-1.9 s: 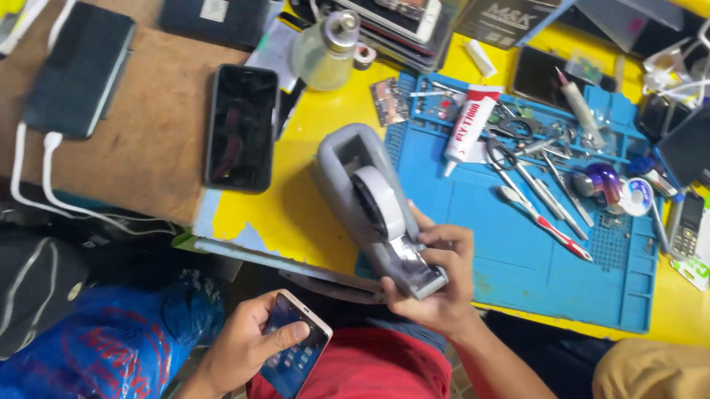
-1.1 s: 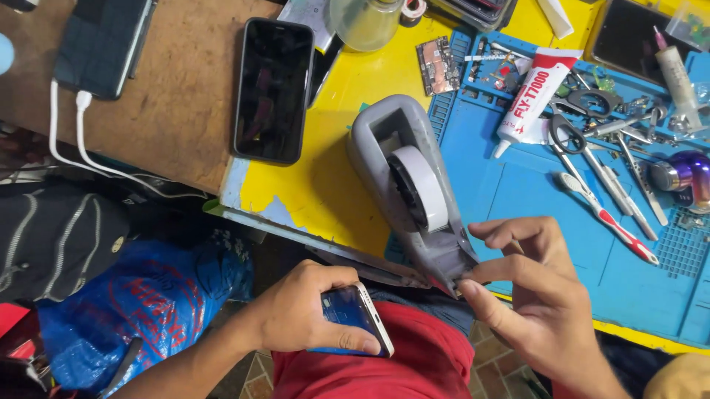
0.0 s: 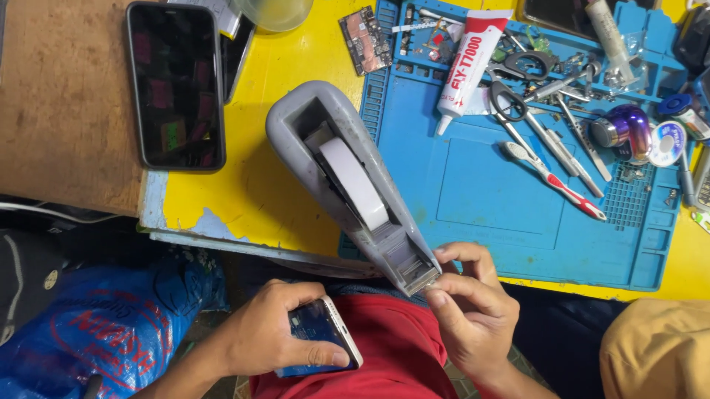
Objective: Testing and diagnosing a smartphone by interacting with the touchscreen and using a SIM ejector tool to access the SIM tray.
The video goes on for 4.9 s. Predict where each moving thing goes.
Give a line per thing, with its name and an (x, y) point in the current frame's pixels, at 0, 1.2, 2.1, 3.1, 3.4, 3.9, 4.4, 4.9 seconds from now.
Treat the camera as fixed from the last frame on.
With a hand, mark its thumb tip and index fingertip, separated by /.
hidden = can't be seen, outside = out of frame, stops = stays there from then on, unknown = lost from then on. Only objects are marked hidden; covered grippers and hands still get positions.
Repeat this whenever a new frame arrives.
white-backed smartphone: (319, 336) (347, 377) (348, 373) (341, 373) (341, 371) (324, 367) (317, 359) (271, 328)
left hand: (348, 361)/(308, 333) outside/(324, 371) outside/(330, 370) outside/(326, 360) (354, 397)/(325, 357) (341, 384)/(327, 355) (319, 366)/(327, 354) (246, 287)/(271, 282)
right hand: (432, 292)/(429, 285) outside outside outside (376, 393)/(369, 394) (351, 378)/(360, 379) (324, 374)/(362, 356) (388, 295)/(432, 242)

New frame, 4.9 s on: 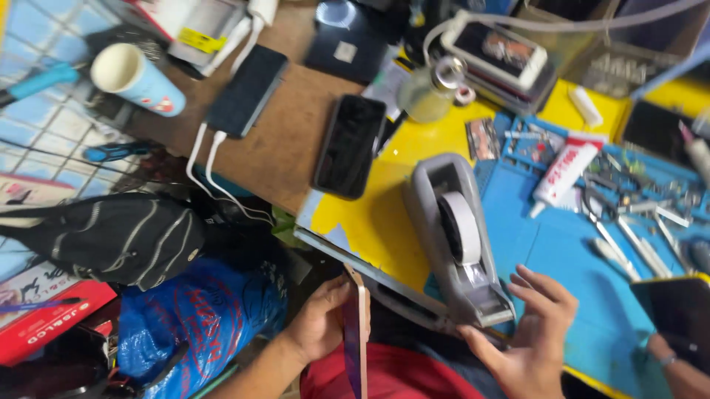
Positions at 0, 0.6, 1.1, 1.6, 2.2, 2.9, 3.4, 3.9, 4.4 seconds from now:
gray tape dispenser: (459, 237) (336, 213) (297, 111) (279, 123) stops
white-backed smartphone: (356, 330) (287, 325) hidden hidden (521, 244) (567, 171) (555, 168) stops
left hand: (350, 289)/(365, 295) (259, 295)/(278, 285) unknown
right hand: (465, 329)/(515, 293) (329, 291)/(353, 268) (232, 179)/(271, 165) (421, 263)/(377, 298) (580, 216)/(534, 233) (601, 195)/(577, 141) (531, 233)/(539, 169) (540, 235)/(547, 167) (530, 234)/(542, 172)

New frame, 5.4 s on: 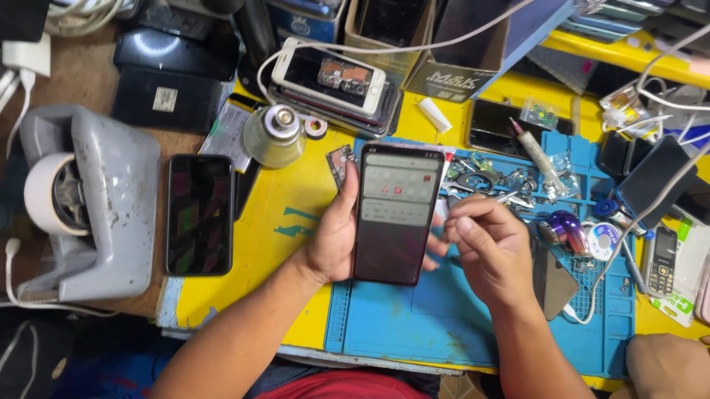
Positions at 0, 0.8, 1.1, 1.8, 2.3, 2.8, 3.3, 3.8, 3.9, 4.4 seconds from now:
white-backed smartphone: (397, 215) (407, 238) (408, 238) (406, 230) (403, 229) (403, 215) (403, 210) (401, 214) (401, 212) (410, 222)
left hand: (347, 168)/(440, 210) (367, 184)/(445, 242) (370, 185)/(445, 241) (371, 181)/(444, 230) (371, 187)/(440, 226) (368, 177)/(443, 211) (362, 167)/(445, 219) (363, 177)/(445, 229) (363, 178)/(443, 229) (371, 175)/(447, 234)
right hand: (461, 224)/(455, 217) (439, 252)/(436, 249) (442, 252)/(436, 248) (441, 240)/(434, 237) (435, 240)/(430, 239) (458, 217)/(447, 228) (502, 198)/(486, 191) (474, 213)/(450, 232) (467, 216)/(448, 210) (453, 238)/(465, 245)

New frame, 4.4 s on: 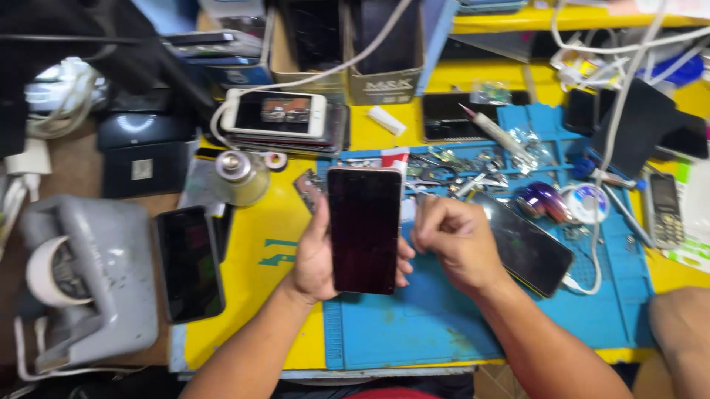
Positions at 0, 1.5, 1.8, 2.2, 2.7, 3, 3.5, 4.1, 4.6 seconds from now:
white-backed smartphone: (364, 231) (372, 227) (382, 237) (373, 232) (342, 209) (361, 214) (362, 214) (361, 211) (359, 208)
left hand: (318, 194)/(402, 234) (331, 201)/(395, 201) (349, 212)/(408, 223) (333, 203)/(405, 226) (293, 196)/(363, 189) (307, 193)/(382, 196) (315, 192)/(383, 192) (315, 189)/(388, 196) (314, 187)/(374, 192)
right hand: (413, 235)/(425, 241) (364, 266)/(374, 236) (398, 220)/(390, 237) (425, 206)/(423, 205) (402, 234)/(380, 234) (396, 249)/(367, 233) (365, 284)/(362, 235) (371, 280)/(361, 234) (358, 283)/(364, 223)

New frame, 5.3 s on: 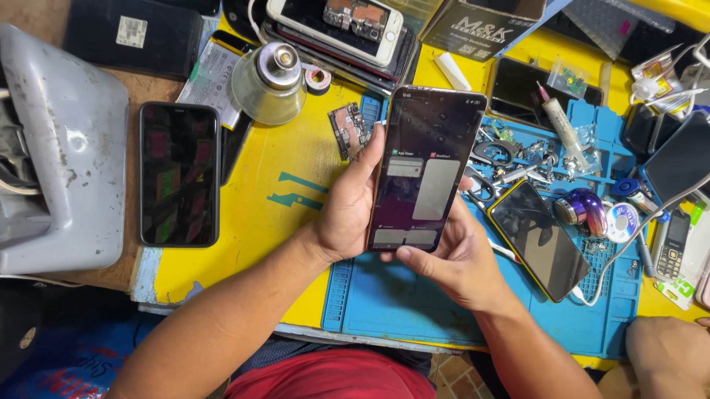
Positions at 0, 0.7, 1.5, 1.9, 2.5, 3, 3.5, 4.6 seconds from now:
white-backed smartphone: (424, 172) (426, 183) (422, 204) (441, 205) (451, 274) (443, 197) (446, 196) (434, 207)
left hand: (378, 129)/(460, 157) (389, 142)/(471, 184) (381, 161)/(463, 190) (452, 194)/(465, 148) (499, 354)/(522, 216) (404, 129)/(468, 141) (413, 138)/(465, 136) (376, 133)/(477, 148)
right hand: (397, 255)/(403, 198) (431, 244)/(410, 210) (480, 238)/(403, 208) (481, 224)/(411, 184) (469, 302)/(459, 237) (487, 198)/(414, 185) (486, 179)/(438, 191) (427, 299)/(423, 187)

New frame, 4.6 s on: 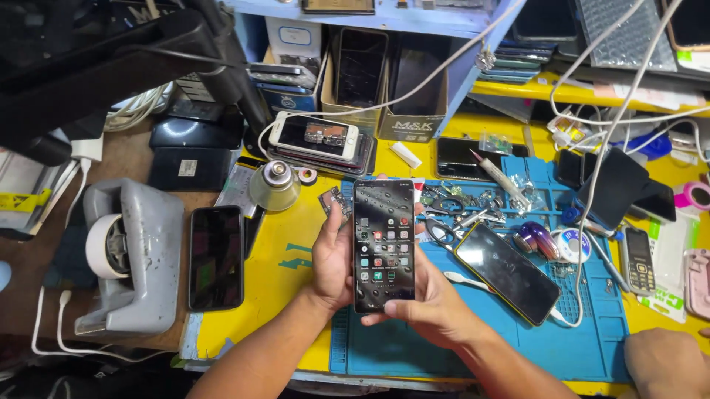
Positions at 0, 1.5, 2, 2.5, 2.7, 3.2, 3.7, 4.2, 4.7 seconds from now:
white-backed smartphone: (384, 245) outside outside outside outside outside outside outside hidden
yellow-edged smartphone: (507, 273) (507, 273) (507, 273) (508, 273) (500, 269) (497, 253) (525, 260) stops
dark blue smartphone: (611, 187) (611, 187) (611, 187) (611, 187) (611, 187) (611, 187) (611, 187) (619, 178) (429, 186)
left hand: (334, 202)/(405, 202) (325, 197)/(374, 198) (312, 200)/(358, 199) (382, 313)/(398, 312) (367, 360)/(377, 359) (345, 338)/(359, 335) (337, 363)/(346, 355) (360, 337)/(367, 345) (408, 208)/(420, 189)
right hand: (383, 307)/(379, 234) (702, 309)/(652, 250) (692, 296)/(666, 250) (522, 299)/(546, 268) (494, 313)/(522, 257) (496, 289)/(525, 248) (602, 251)/(597, 256) (590, 194)/(639, 188) (411, 247)/(474, 167)

